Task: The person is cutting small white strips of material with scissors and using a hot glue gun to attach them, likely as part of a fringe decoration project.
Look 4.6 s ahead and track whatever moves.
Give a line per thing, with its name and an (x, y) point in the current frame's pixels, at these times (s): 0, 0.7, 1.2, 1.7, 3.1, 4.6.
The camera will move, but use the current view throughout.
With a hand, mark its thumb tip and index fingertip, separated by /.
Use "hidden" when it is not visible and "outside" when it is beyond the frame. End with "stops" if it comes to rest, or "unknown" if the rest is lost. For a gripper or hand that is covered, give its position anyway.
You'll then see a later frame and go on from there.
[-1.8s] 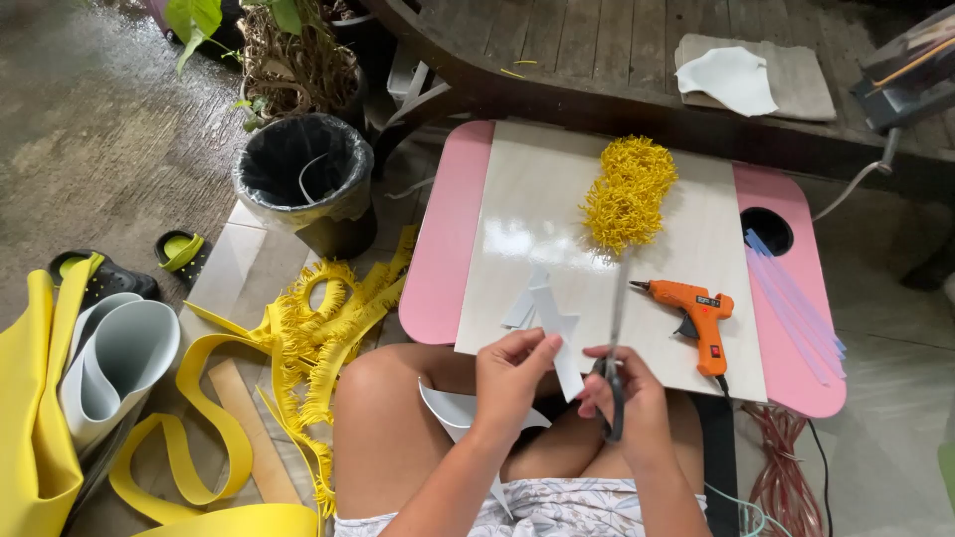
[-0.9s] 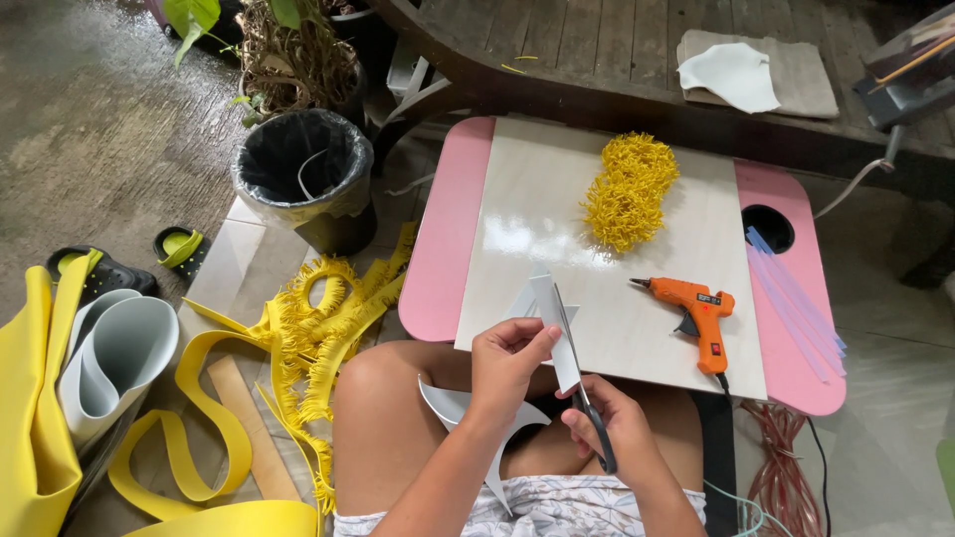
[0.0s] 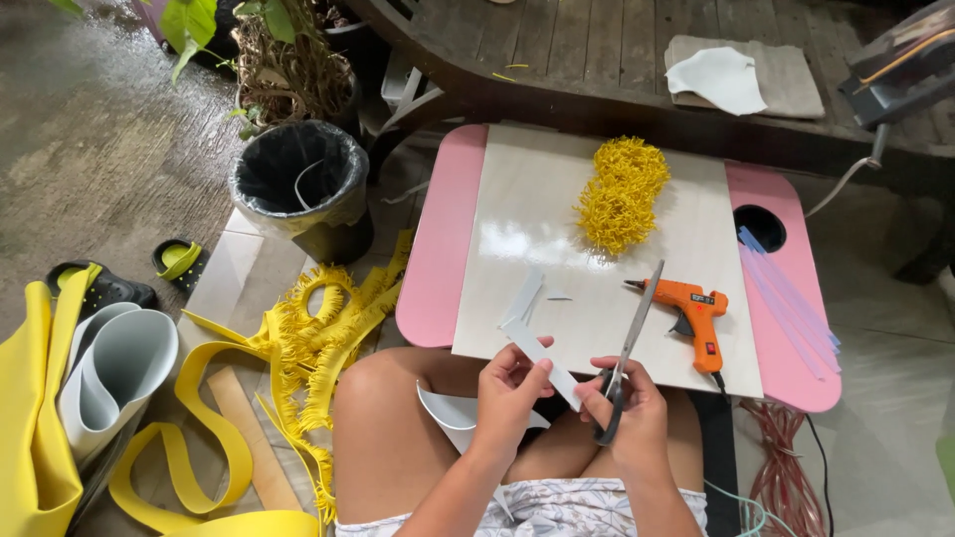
black-handled scissors: (624, 361) (720, 382) (743, 399) (713, 390) (625, 378) (575, 405)
long white foam strip: (543, 364) (638, 362) (656, 377) (628, 367) (582, 323) (582, 323)
small white foam piece: hidden (557, 326) (557, 333) (557, 333) (503, 302) (538, 345)
left hand: (545, 367)/(548, 342) (569, 343)/(548, 320) (546, 297)/(543, 293) (358, 192)/(288, 150) (496, 311)/(497, 303) (551, 347)/(543, 341)
right hand: (582, 392)/(594, 363) (673, 391)/(687, 371) (690, 411)/(706, 390) (664, 397)/(683, 378) (600, 399)/(609, 373) (559, 431)/(562, 421)

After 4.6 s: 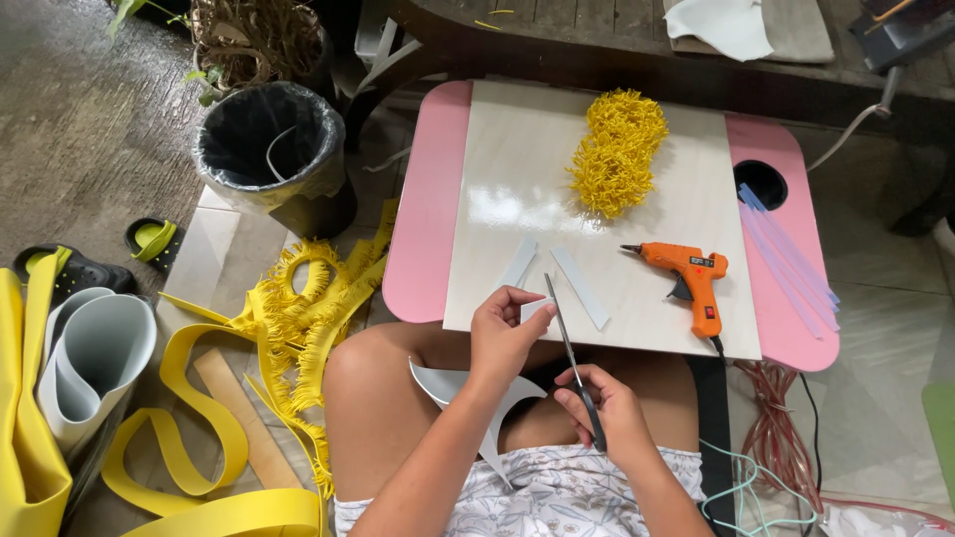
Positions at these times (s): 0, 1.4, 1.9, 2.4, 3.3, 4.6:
black-handled scissors: (575, 368) (580, 377) (580, 374) (678, 301) (680, 329) (678, 336)
small white foam piece: (536, 309) (532, 323) (535, 320) (518, 278) (546, 266) (515, 261)
left hand: (550, 311)/(541, 305) (521, 334)/(539, 345) (525, 330)/(545, 342) (547, 301)/(522, 299) (538, 276)/(533, 269) (538, 270)/(520, 274)
right hand: (558, 395)/(561, 385) (573, 412)/(571, 395) (572, 407)/(573, 395) (644, 326)/(664, 306) (691, 374)/(703, 344) (675, 368)/(687, 336)

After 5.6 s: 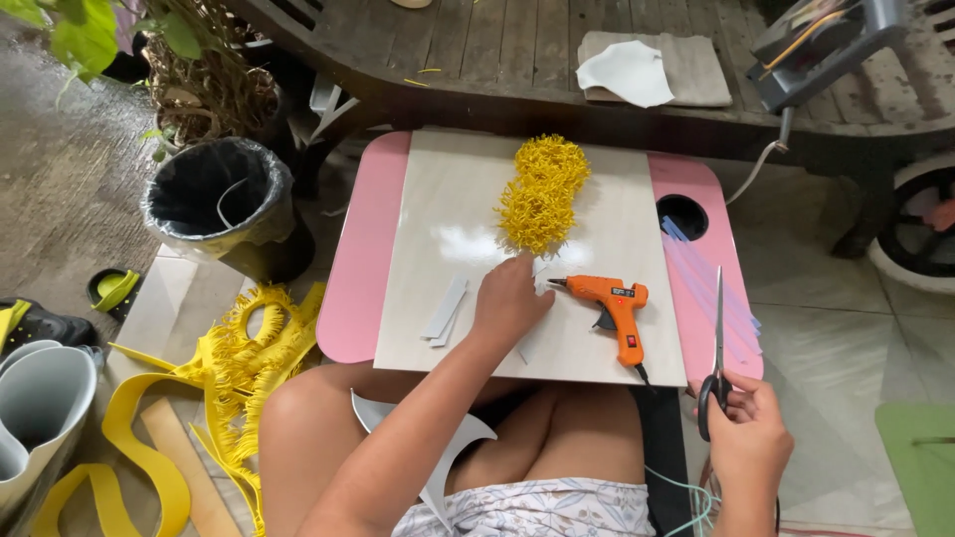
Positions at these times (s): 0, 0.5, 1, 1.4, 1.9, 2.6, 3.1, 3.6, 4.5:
black-handled scissors: (718, 365) (730, 381) (725, 382) (733, 397) (636, 365) (513, 318) stops
small white foam piece: (497, 269) (524, 255) (370, 201) (237, 154) (222, 148) (556, 304) (577, 519) outside (508, 389)
left hand: (542, 294)/(528, 279) (524, 283)/(517, 275) (526, 287)/(526, 272) (253, 175)/(251, 173) (243, 159)/(216, 153) (560, 334)/(551, 297) outside/(562, 499) outside (494, 379)/(497, 370)
right hand: (707, 401)/(726, 380) (709, 405)/(736, 393) (713, 410)/(733, 399) (716, 415)/(732, 399) (634, 407)/(643, 369) (549, 351)/(552, 344) (589, 479)/(597, 457) outside (514, 382)/(520, 365)

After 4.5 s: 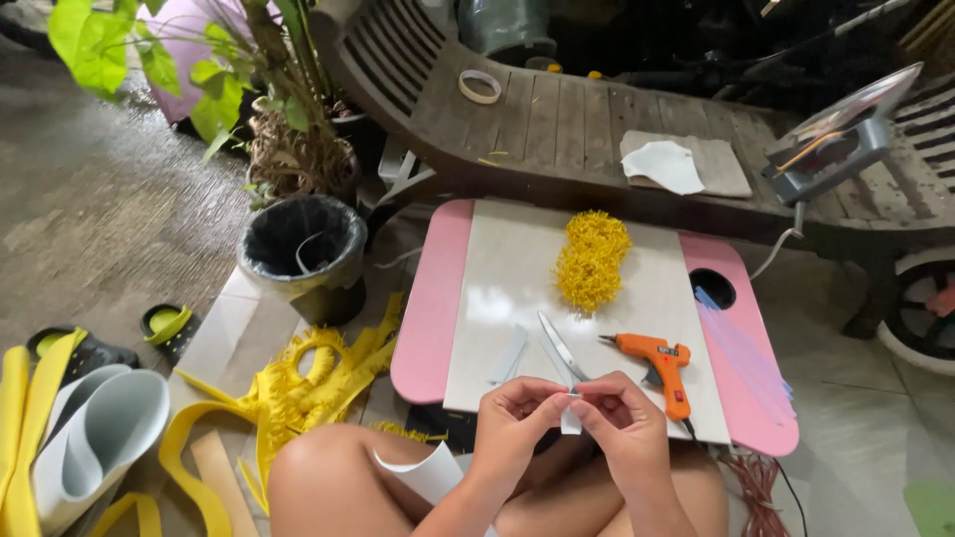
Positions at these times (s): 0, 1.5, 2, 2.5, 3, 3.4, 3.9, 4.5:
small white foam piece: (571, 413) (551, 391) (536, 399) stops
left hand: (562, 402)/(563, 395) (544, 386)/(539, 367) (526, 388)/(527, 382) (521, 386)/(523, 382) (523, 391)/(523, 381) (521, 396)/(521, 386) (534, 393)/(533, 387) (529, 395)/(525, 383)
right hand: (575, 409)/(580, 394) (561, 386)/(561, 381) (546, 389)/(550, 384) (540, 389)/(540, 389) (541, 394)/(541, 386) (539, 396)/(538, 385) (544, 402)/(548, 389) (547, 398)/(548, 385)

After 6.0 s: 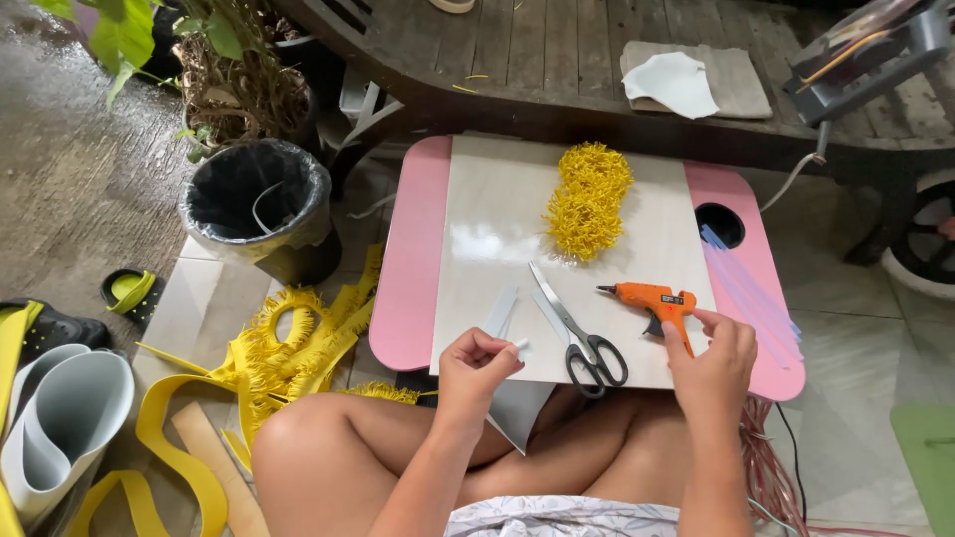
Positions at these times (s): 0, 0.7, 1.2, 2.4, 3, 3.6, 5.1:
orange hot glue gun: (661, 304) (654, 334) (620, 344) (620, 344) (631, 349) (645, 359) (656, 304)
small white foam piece: (519, 348) (523, 346) (528, 354) (534, 357) (534, 360) (529, 356) (552, 383)
left hand: (516, 352)/(507, 354) (514, 352)/(502, 356) (519, 360)/(506, 364) (523, 364)/(508, 366) (521, 363)/(506, 366) (514, 359)/(501, 365) (538, 389)/(526, 389)
right hand: (666, 328)/(699, 319) (672, 368)/(664, 337) (632, 372)/(634, 342) (631, 372)/(638, 350) (635, 376)/(651, 338) (646, 386)/(676, 361) (561, 377)/(556, 370)

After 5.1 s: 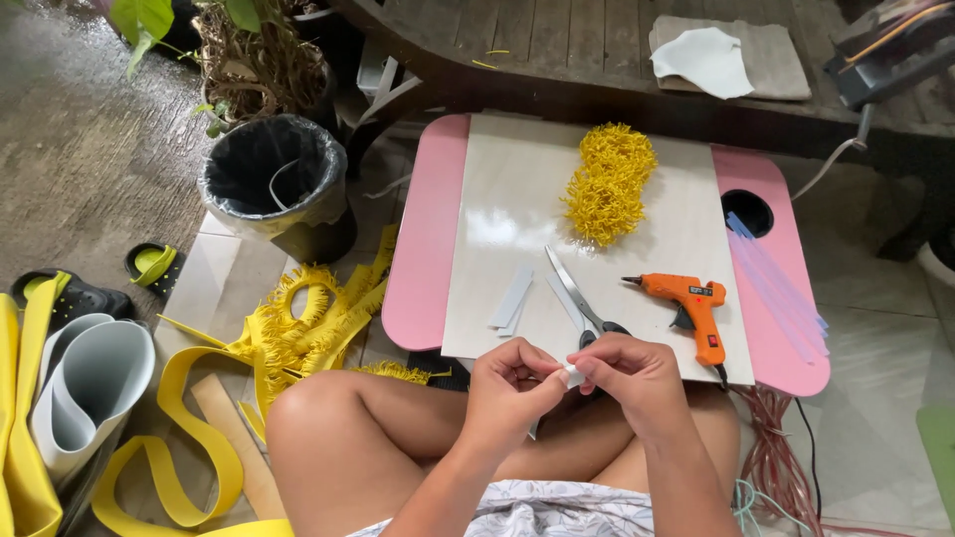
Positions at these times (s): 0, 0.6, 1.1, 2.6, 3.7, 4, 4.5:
left hand: (559, 380)/(546, 380) (559, 380)/(545, 378) (558, 384)/(543, 382) (575, 392)/(572, 379) (558, 398)/(553, 388) (562, 397)/(553, 390) (562, 399)/(546, 399)
right hand: (582, 368)/(577, 362) (580, 368)/(577, 357) (582, 372)/(590, 343) (590, 375)/(594, 350) (575, 398)/(583, 379) stops

